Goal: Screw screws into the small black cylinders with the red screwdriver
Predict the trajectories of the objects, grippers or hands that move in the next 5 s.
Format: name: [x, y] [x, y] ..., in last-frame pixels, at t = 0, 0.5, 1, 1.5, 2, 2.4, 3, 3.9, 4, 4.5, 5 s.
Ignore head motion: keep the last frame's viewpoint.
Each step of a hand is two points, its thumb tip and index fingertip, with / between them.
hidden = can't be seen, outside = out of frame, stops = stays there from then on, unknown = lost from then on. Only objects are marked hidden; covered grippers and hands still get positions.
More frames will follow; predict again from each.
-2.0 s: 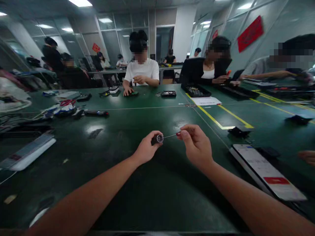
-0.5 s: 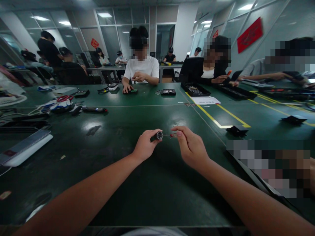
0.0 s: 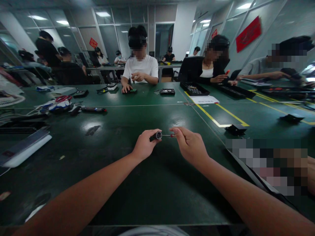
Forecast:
small red screwdriver: [172, 136] [173, 135] [172, 135] [172, 137] [172, 135] [171, 135] [172, 133] [174, 129] [174, 129] [172, 132] [172, 132]
right hand: [175, 129]/[169, 131] [176, 131]/[171, 127] [176, 132]/[174, 129] [177, 132]/[173, 130] [173, 132]/[173, 129] [176, 131]/[174, 129] [175, 130]/[172, 133] [180, 122]/[178, 126] [179, 123]/[177, 126] [178, 125]/[173, 131] [178, 127]/[173, 128]

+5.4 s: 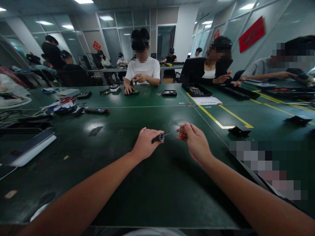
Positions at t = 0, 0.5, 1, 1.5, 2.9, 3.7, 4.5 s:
right hand: [184, 122]/[180, 127] [181, 123]/[179, 127] [180, 126]/[176, 129] [179, 128]/[174, 131] [182, 123]/[179, 128] [177, 126]/[176, 129] [182, 126]/[180, 128]

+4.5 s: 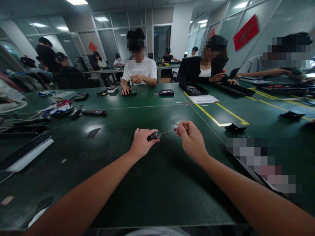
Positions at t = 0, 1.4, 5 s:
small black cylinder with silver rim: [155, 136] [150, 143] hidden
left hand: [159, 140]/[158, 131] [157, 148]/[158, 145] unknown
right hand: [179, 125]/[178, 128] [179, 125]/[177, 127] [172, 129]/[171, 131]

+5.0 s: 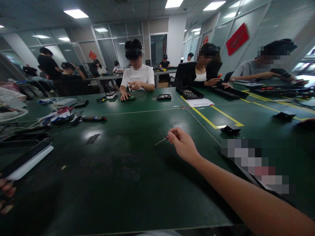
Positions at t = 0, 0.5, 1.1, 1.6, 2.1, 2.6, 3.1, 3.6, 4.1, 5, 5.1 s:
small black cylinder with silver rim: hidden hidden [89, 154] [150, 136] [153, 139] stops

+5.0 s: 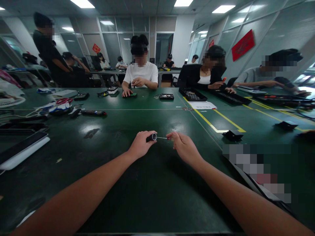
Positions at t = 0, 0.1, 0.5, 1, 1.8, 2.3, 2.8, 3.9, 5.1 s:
right hand: [172, 133]/[166, 136] [171, 134]/[168, 134] [172, 133]/[170, 136] [178, 128]/[175, 133] [174, 129]/[172, 132] [176, 128]/[171, 132] [174, 131]/[171, 131] [176, 128]/[175, 131] [174, 131]/[170, 131]

